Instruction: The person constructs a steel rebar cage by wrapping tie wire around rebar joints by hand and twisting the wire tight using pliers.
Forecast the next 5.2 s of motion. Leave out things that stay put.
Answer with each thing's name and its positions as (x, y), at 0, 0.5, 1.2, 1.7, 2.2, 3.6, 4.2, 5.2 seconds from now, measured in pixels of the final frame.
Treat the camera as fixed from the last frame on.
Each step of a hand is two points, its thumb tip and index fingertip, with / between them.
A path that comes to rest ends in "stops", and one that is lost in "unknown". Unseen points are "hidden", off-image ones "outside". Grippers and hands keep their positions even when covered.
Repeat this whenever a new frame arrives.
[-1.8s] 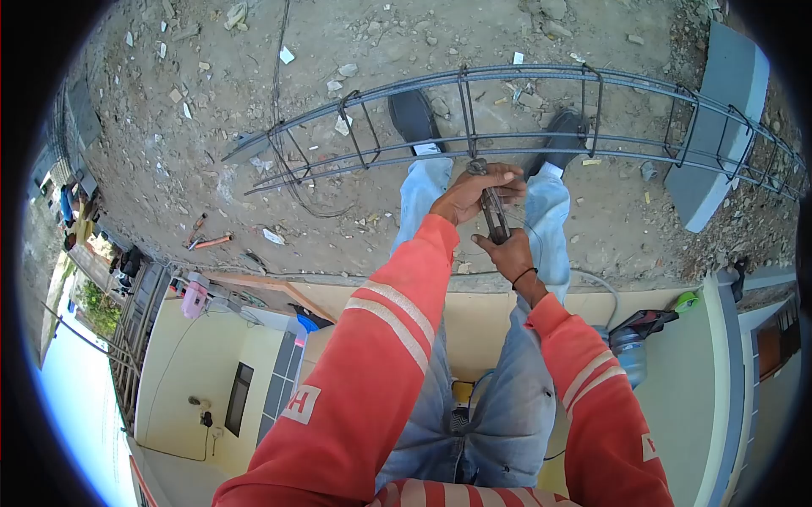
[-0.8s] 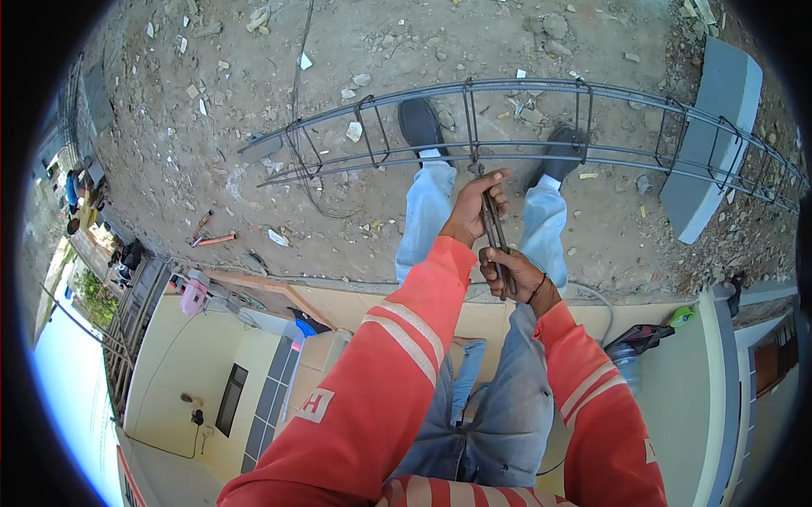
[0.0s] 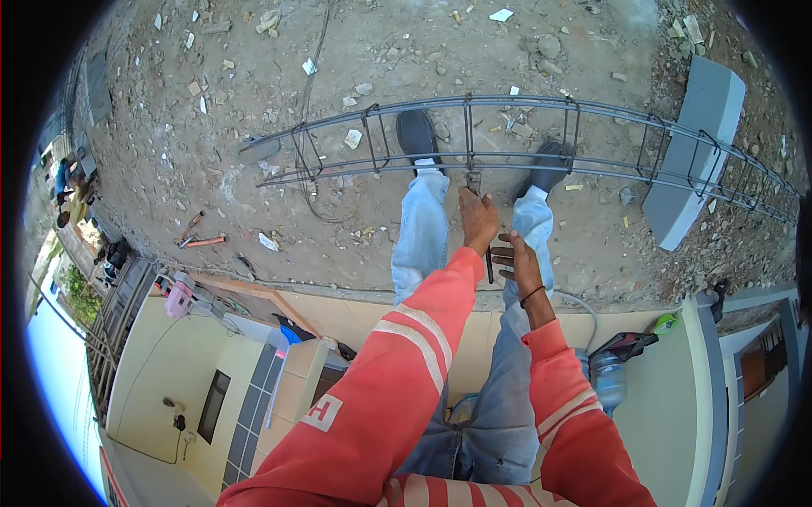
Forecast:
long steel pincer pliers: (485, 238) (481, 222) (462, 203) (425, 206) (436, 178) (635, 147) stops
thin tie wire: hidden hidden hidden hidden hidden (436, 224) (423, 191) (332, 170)
left hand: (487, 194)/(468, 190) (482, 204)/(462, 207) (421, 164)/(431, 173) (390, 160)/(397, 178) (430, 186)/(433, 174) (428, 150)/(439, 150) (326, 98)/(342, 92) (309, 139)/(325, 134)
right hand: (511, 233)/(501, 239) (462, 249)/(469, 230) (507, 249)/(511, 243) (491, 269)/(490, 270) (419, 184)/(430, 183) (630, 119)/(656, 120) (512, 250)/(507, 251) (349, 177)/(353, 169)

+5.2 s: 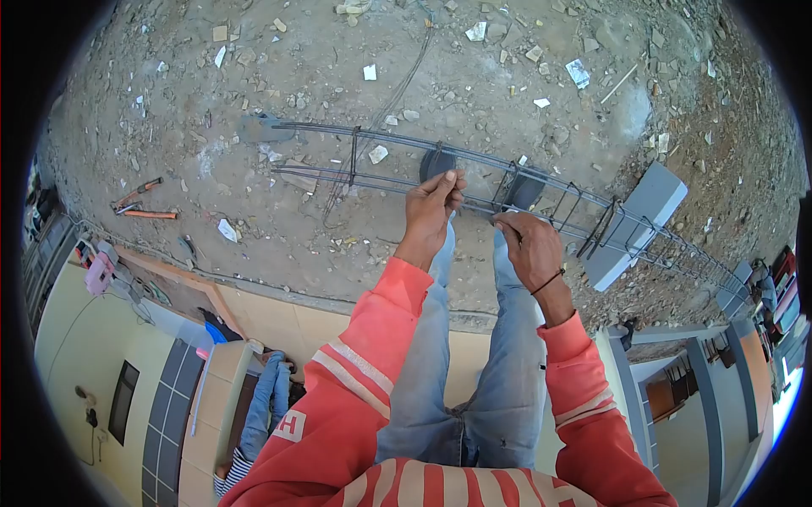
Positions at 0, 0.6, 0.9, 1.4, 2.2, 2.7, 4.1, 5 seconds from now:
thin tie wire: (476, 208) (525, 212) (513, 204) (520, 200) (508, 177) (512, 174) (517, 181) (527, 163)
left hand: (452, 172)/(461, 172) (503, 173)/(507, 177) (514, 187)/(514, 192) (522, 179)/(519, 180) (512, 164)/(505, 160) (523, 159)/(519, 157) (519, 172)/(516, 160) (526, 176)/(515, 150)
right hand: (506, 222)/(503, 216) (548, 247)/(547, 240) (516, 216)/(515, 211) (525, 208)/(521, 203) (509, 183)/(503, 184) (507, 179)/(502, 181) (514, 194)/(516, 189) (533, 156)/(535, 153)

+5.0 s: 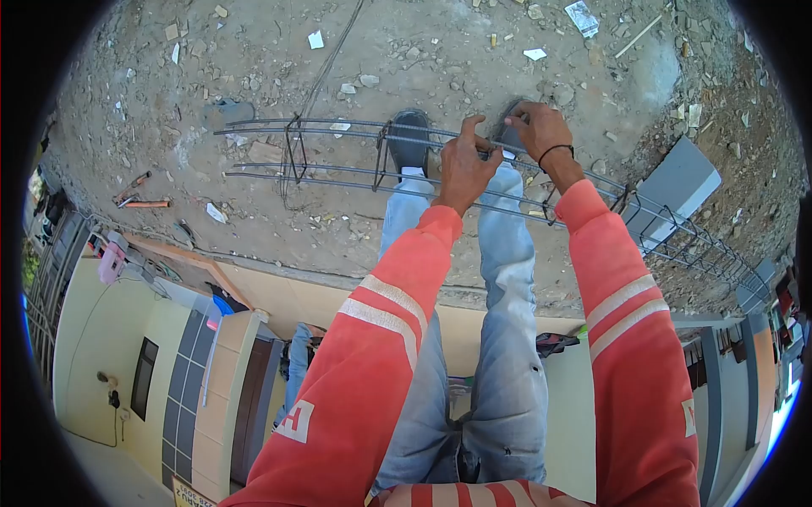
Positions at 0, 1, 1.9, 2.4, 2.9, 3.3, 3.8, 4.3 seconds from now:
long steel pincer pliers: (620, 203) (620, 203) (584, 155) (550, 123) (555, 127) (548, 127) (521, 202) (547, 135)
thin tie wire: (502, 134) (510, 173) (492, 114) (496, 115) (494, 149) (491, 155) (486, 166) (491, 151)
left hand: (498, 153)/(483, 117) (501, 151)/(489, 121) (493, 152)/(492, 161) (490, 151)/(491, 157) (487, 157)/(491, 159) (486, 157)/(491, 160) (483, 161)/(487, 175) (488, 154)/(492, 163)
right hand: (511, 124)/(516, 120) (600, 192)/(609, 184) (572, 158)/(554, 130) (538, 130)/(528, 117) (559, 145)/(537, 123) (545, 127)/(539, 115) (509, 202)/(521, 184) (573, 132)/(583, 121)

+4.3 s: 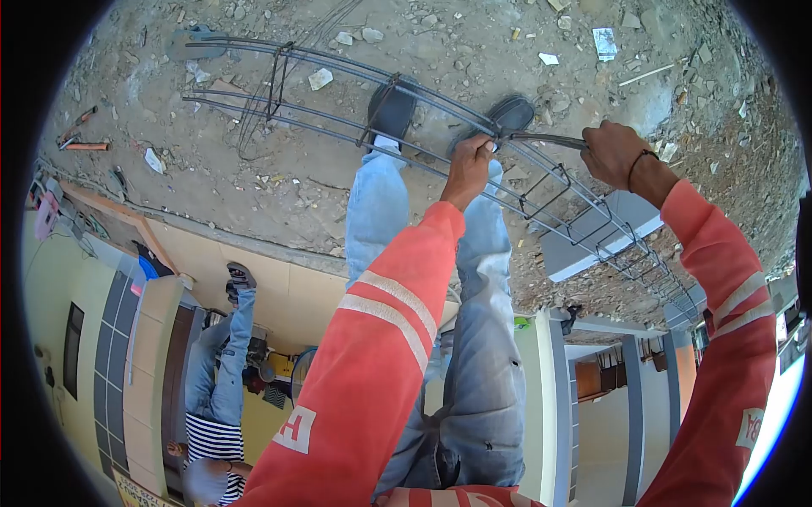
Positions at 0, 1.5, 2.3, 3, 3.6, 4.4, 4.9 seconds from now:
long steel pincer pliers: (566, 142) (561, 147) (561, 128) (569, 124) (569, 132) (570, 145) (567, 149)
left hand: (490, 142)/(491, 152) (488, 145)/(489, 152) (488, 142)/(493, 148) (519, 104)/(547, 117) (532, 99)/(535, 94) (525, 110)/(535, 112) (527, 118)/(532, 121)
right hand: (589, 146)/(598, 138) (593, 160)/(593, 151) (594, 132)/(590, 121) (597, 127)/(591, 101) (590, 140)/(603, 130) (585, 167)/(600, 175) (579, 180)/(607, 191)

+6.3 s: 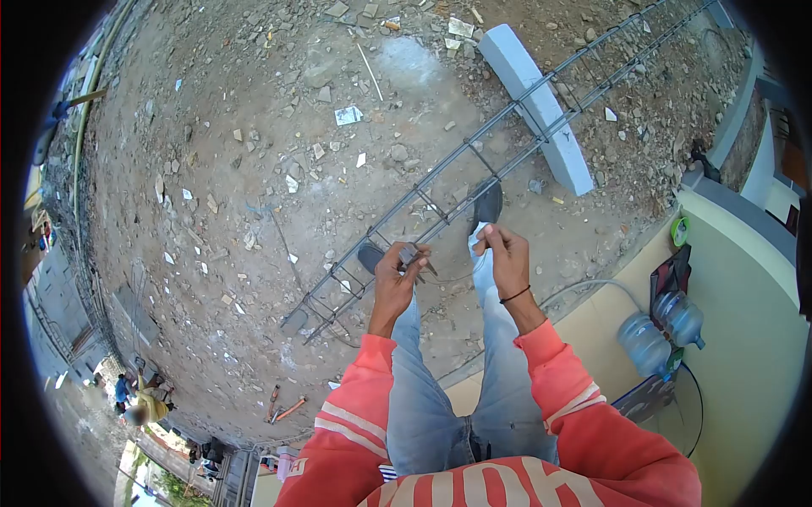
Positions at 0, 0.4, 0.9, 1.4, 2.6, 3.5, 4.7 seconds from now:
long steel pincer pliers: (416, 260) (491, 166) (518, 151) stops
thin tie wire: (480, 236) (610, 226) (579, 251) (570, 165) (483, 224) (444, 224) (446, 218)
left hand: (424, 258)/(423, 251) (470, 151)/(469, 151) (494, 124)/(492, 129) (532, 104)/(508, 101) (456, 202)/(465, 203) (438, 220)/(438, 220) (448, 228)/(448, 225)
right hand: (487, 228)/(479, 239) (616, 235)/(608, 243) (585, 263)/(578, 267) (571, 169)/(569, 174) (507, 237)/(503, 237) (450, 230)/(445, 230) (448, 210)/(449, 207)

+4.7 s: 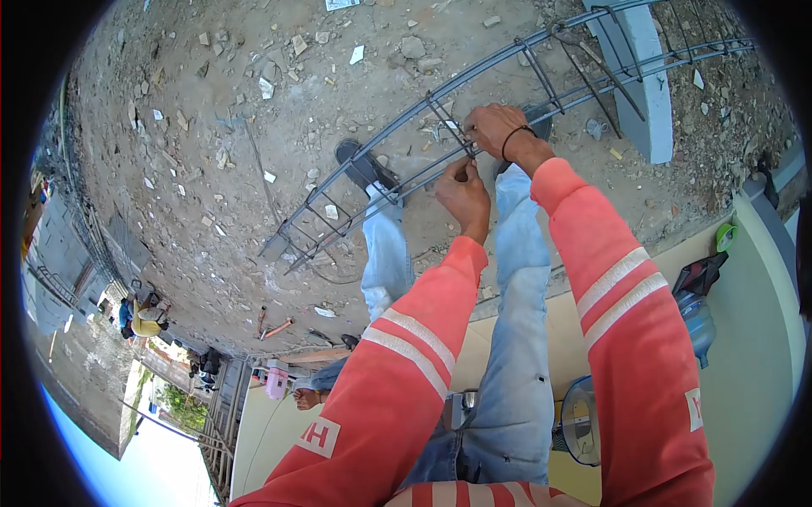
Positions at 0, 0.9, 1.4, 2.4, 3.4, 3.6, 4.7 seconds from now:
long steel pincer pliers: (601, 79) (601, 79) (601, 79) (601, 79) (548, 179) (535, 201) (500, 201)
thin tie wire: (469, 150) (480, 165) (479, 169) (482, 182) (481, 204) (479, 192) (471, 157)
left hand: (471, 165)/(470, 161) (477, 152)/(472, 161) (468, 161)/(467, 167) (471, 163)/(482, 163) (473, 172)/(465, 181) (456, 154)/(449, 153) (472, 147)/(467, 147)
right hand: (475, 138)/(476, 134) (491, 172)/(479, 151) (491, 177)/(492, 172) (490, 185)/(487, 189) (558, 195)/(551, 166) (531, 213)/(526, 185) (497, 216)/(514, 209)

